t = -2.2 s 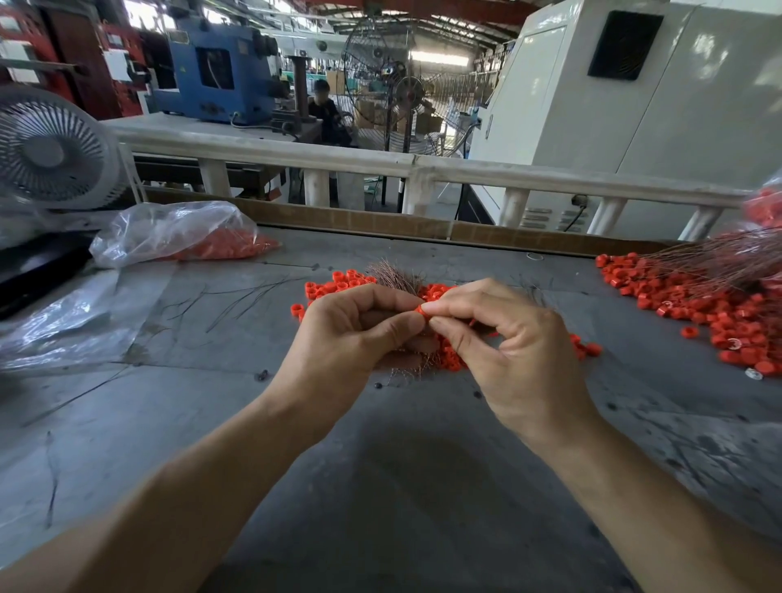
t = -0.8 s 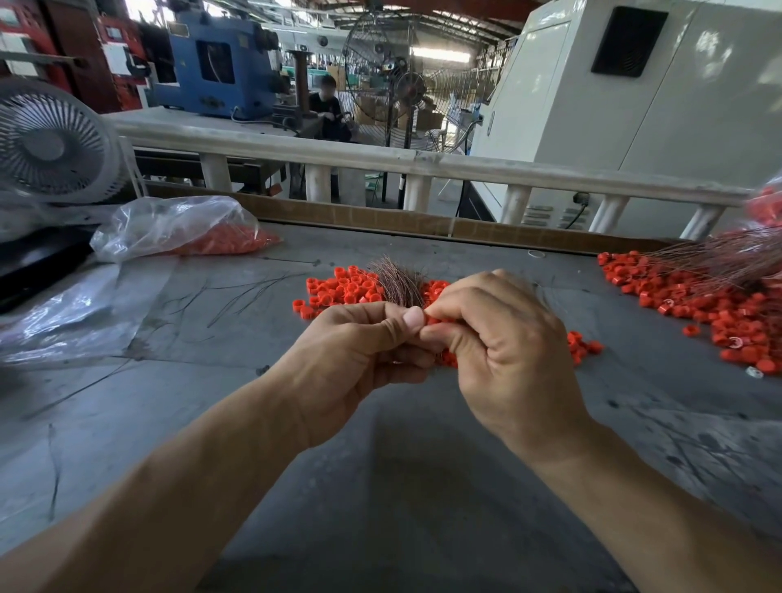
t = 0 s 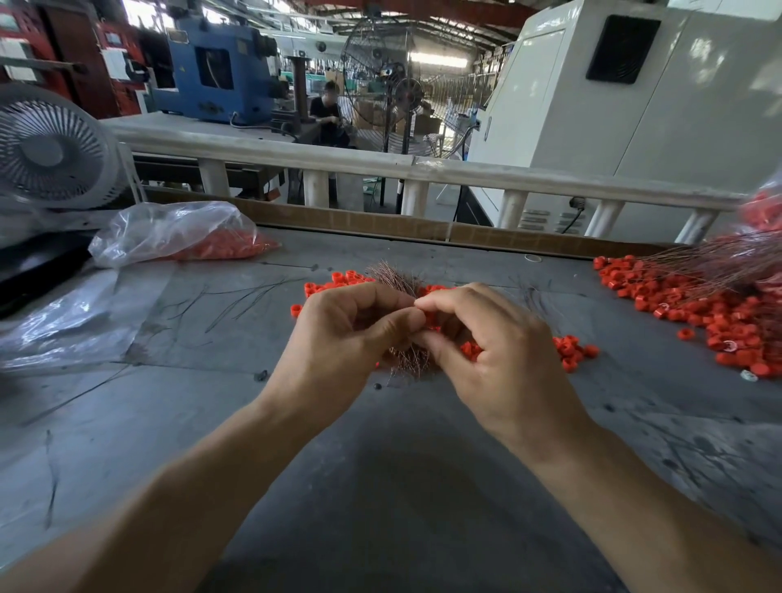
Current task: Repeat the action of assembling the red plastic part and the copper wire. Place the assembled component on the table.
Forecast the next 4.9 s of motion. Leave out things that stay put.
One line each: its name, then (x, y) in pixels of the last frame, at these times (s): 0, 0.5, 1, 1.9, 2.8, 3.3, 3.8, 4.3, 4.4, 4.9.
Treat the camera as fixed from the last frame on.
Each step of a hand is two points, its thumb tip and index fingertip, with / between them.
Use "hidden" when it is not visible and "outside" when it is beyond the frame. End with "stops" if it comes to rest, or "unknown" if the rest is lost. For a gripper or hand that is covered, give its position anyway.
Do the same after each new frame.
red plastic cap with copper wire: (430, 318) (423, 323) (420, 343) hidden hidden hidden hidden hidden hidden hidden
thin copper wire: hidden hidden hidden hidden hidden hidden hidden hidden (412, 310) (554, 274)
left hand: (419, 312)/(423, 318) (401, 314)/(404, 317) (369, 296)/(376, 307) (352, 313)/(365, 316) (354, 335)/(358, 330) (361, 335)/(353, 333) (326, 327)/(325, 318) (331, 334)/(335, 334) (330, 331)/(334, 330) (340, 337)/(348, 330)
right hand: (419, 333)/(422, 305) (421, 332)/(411, 306) (420, 351)/(411, 338) (541, 340)/(549, 334) (459, 351)/(457, 336) (420, 341)/(418, 322) (411, 347)/(404, 326) (415, 327)/(415, 325) (424, 315)/(422, 313) (593, 240)/(585, 235)

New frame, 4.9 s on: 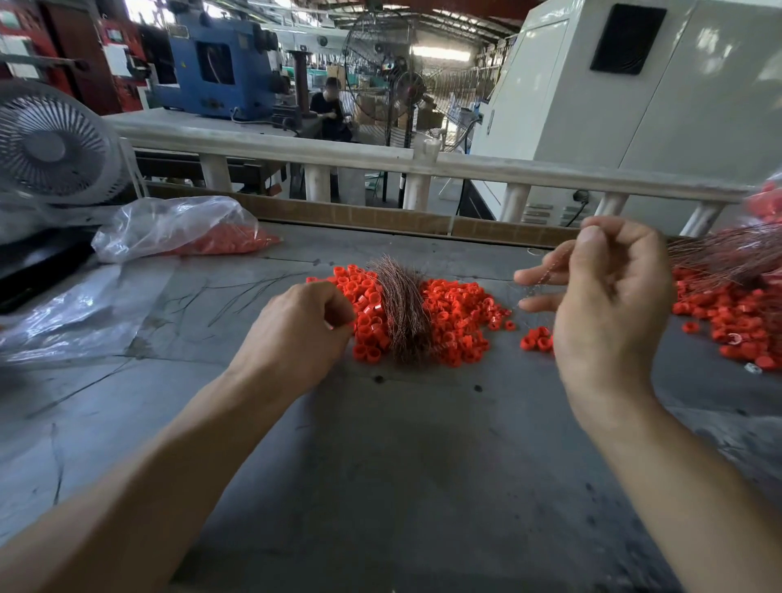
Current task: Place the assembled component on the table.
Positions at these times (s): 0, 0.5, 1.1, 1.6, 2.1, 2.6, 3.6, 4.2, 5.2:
red plastic cap: hidden hidden hidden hidden hidden hidden (415, 306) (419, 308) (406, 289)
thin copper wire: (556, 265) (519, 297) (494, 308) (484, 328) (491, 359) (458, 331) (427, 314) (429, 315) (437, 306)
left hand: (342, 331)/(350, 324) (395, 299)/(378, 328) (398, 322)/(385, 343) (350, 309)/(345, 312) (368, 359)/(361, 351) (398, 314)/(400, 307) (416, 325)/(412, 304) (404, 318)/(414, 295) (401, 296)/(402, 289)
right hand: (596, 231)/(588, 226) (545, 258)/(536, 266) (492, 299)/(486, 279) (485, 309)/(468, 290) (481, 306)/(476, 303) (458, 299)/(452, 299) (430, 319)/(432, 329) (433, 316)/(434, 328) (472, 302)/(464, 302)

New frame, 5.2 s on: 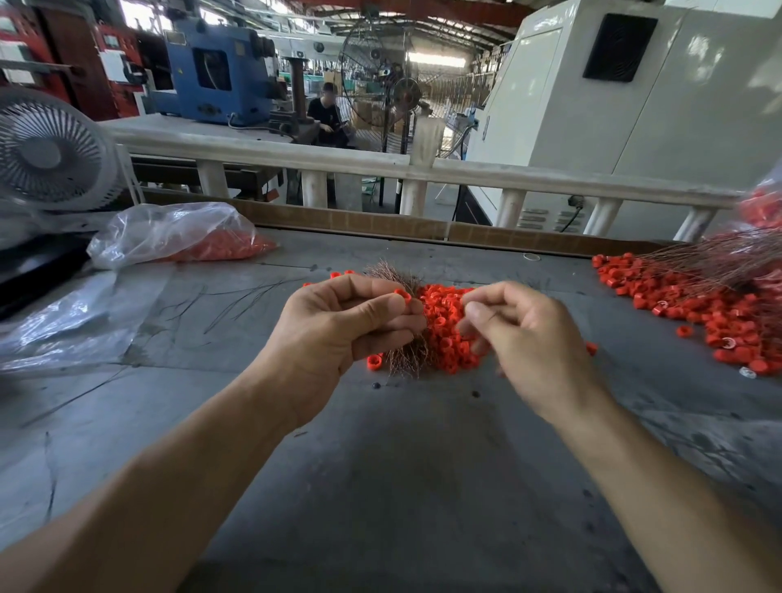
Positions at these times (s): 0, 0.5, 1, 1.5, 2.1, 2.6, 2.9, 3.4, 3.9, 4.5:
red plastic cap: (403, 296) (402, 300) (408, 310) (413, 312) (419, 317) (419, 316) (423, 314) (432, 318) (428, 315) (425, 326)
thin copper wire: (434, 312) (414, 330) hidden hidden hidden hidden hidden hidden (435, 259) hidden
small red plastic insert: hidden hidden (446, 312) (432, 310) (422, 315) hidden hidden hidden hidden hidden
left hand: (398, 302)/(399, 296) (399, 307)/(398, 298) (408, 318)/(405, 310) (412, 320)/(409, 309) (417, 330)/(419, 316) (418, 325)/(424, 317) (417, 318)/(426, 321) (418, 315)/(434, 327) (417, 321)/(424, 320) (399, 309)/(403, 321)
right hand: (469, 308)/(461, 308) (455, 351)/(464, 341) (448, 319)/(445, 309) (439, 317)/(435, 307) (432, 325)/(424, 314) (429, 327)/(423, 316) (415, 329)/(422, 314) (429, 317)/(436, 319) (417, 327)/(420, 307) (415, 337)/(416, 318)

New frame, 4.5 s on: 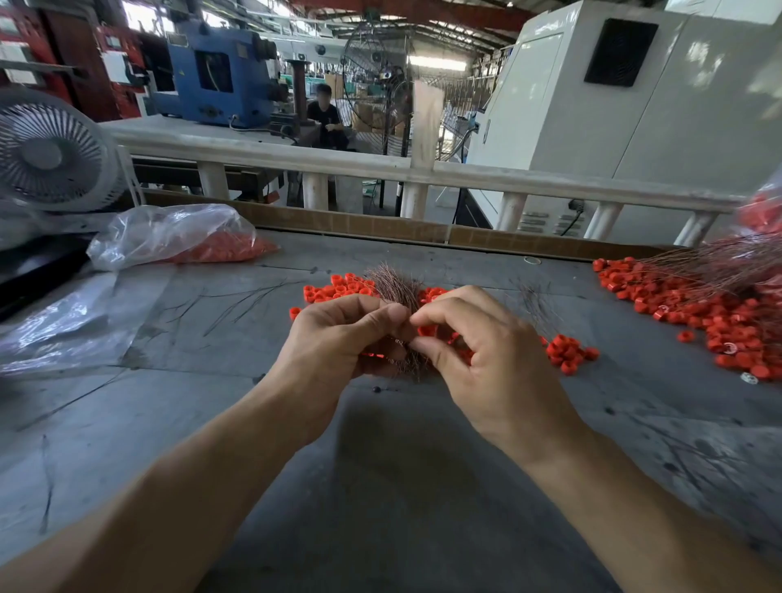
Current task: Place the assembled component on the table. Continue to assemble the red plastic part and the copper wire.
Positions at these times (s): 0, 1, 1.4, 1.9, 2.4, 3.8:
left hand: (400, 312)/(404, 324) (367, 314)/(376, 321) (366, 327)/(369, 333) (368, 338)/(369, 345) (384, 355)/(381, 355) (378, 343)/(378, 332)
right hand: (416, 340)/(417, 322) (540, 318)/(552, 321) (555, 330)/(566, 343) (523, 312)/(517, 313) (411, 345)/(408, 323) (542, 299)/(529, 270)

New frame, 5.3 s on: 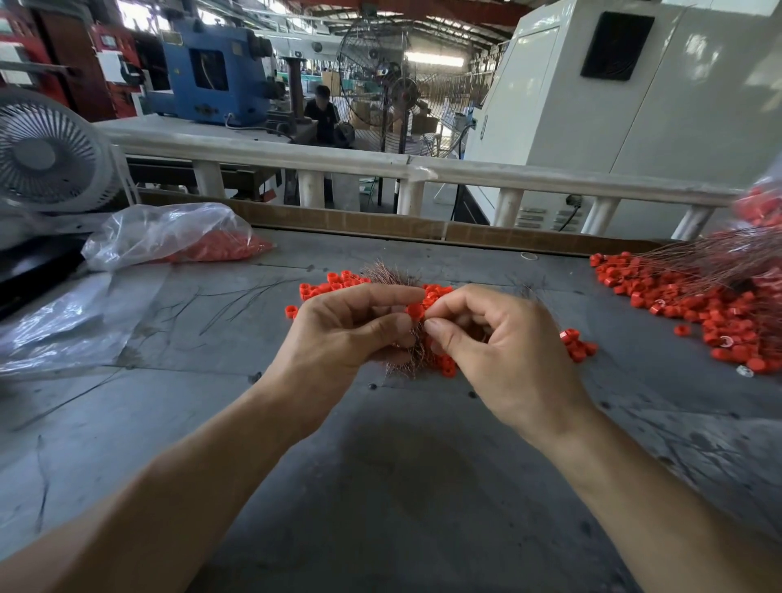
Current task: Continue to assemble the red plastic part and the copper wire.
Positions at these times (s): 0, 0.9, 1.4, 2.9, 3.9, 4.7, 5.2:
small red plastic insert: hidden hidden hidden hidden (440, 314) (431, 316) (423, 315)
left hand: (408, 324)/(423, 300) (401, 320)/(416, 300) (401, 316)/(418, 300) (399, 313)/(404, 310) (402, 315)/(409, 312) (403, 313)/(411, 308) (413, 323)/(423, 317)
right hand: (428, 323)/(427, 327) (435, 319)/(429, 326) (440, 315)/(423, 321) (440, 365)/(461, 363) (439, 326)/(446, 318) (434, 325)/(428, 315) (426, 327)/(425, 318)

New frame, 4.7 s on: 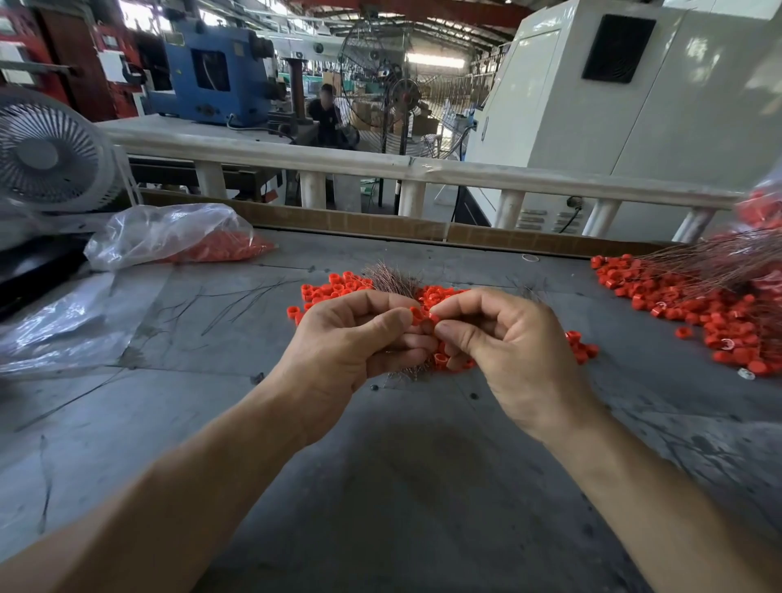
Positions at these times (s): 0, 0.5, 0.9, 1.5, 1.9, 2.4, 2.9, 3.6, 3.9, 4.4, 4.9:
red plastic cap: (415, 315) (422, 319) (423, 319) (422, 320) (429, 320) (429, 320) (429, 318) (427, 327) (427, 333) hidden hidden
left hand: (405, 315)/(414, 310) (416, 324)/(425, 319) (419, 323)/(429, 316) (419, 322)/(430, 325) (410, 318)/(429, 319) (420, 327)/(428, 323) (413, 312)/(423, 318) (386, 302)/(399, 314) (368, 292)/(397, 313) (367, 283)/(382, 301) (363, 323)/(366, 330)
right hand: (437, 327)/(430, 316) (429, 329)/(427, 320) (432, 327)/(429, 319) (419, 334)/(426, 317) (434, 320)/(438, 322) (427, 323)/(425, 318) (425, 327)/(427, 310) (424, 338)/(418, 318) (426, 343)/(419, 328) (466, 314)/(465, 298) (536, 335)/(540, 329)

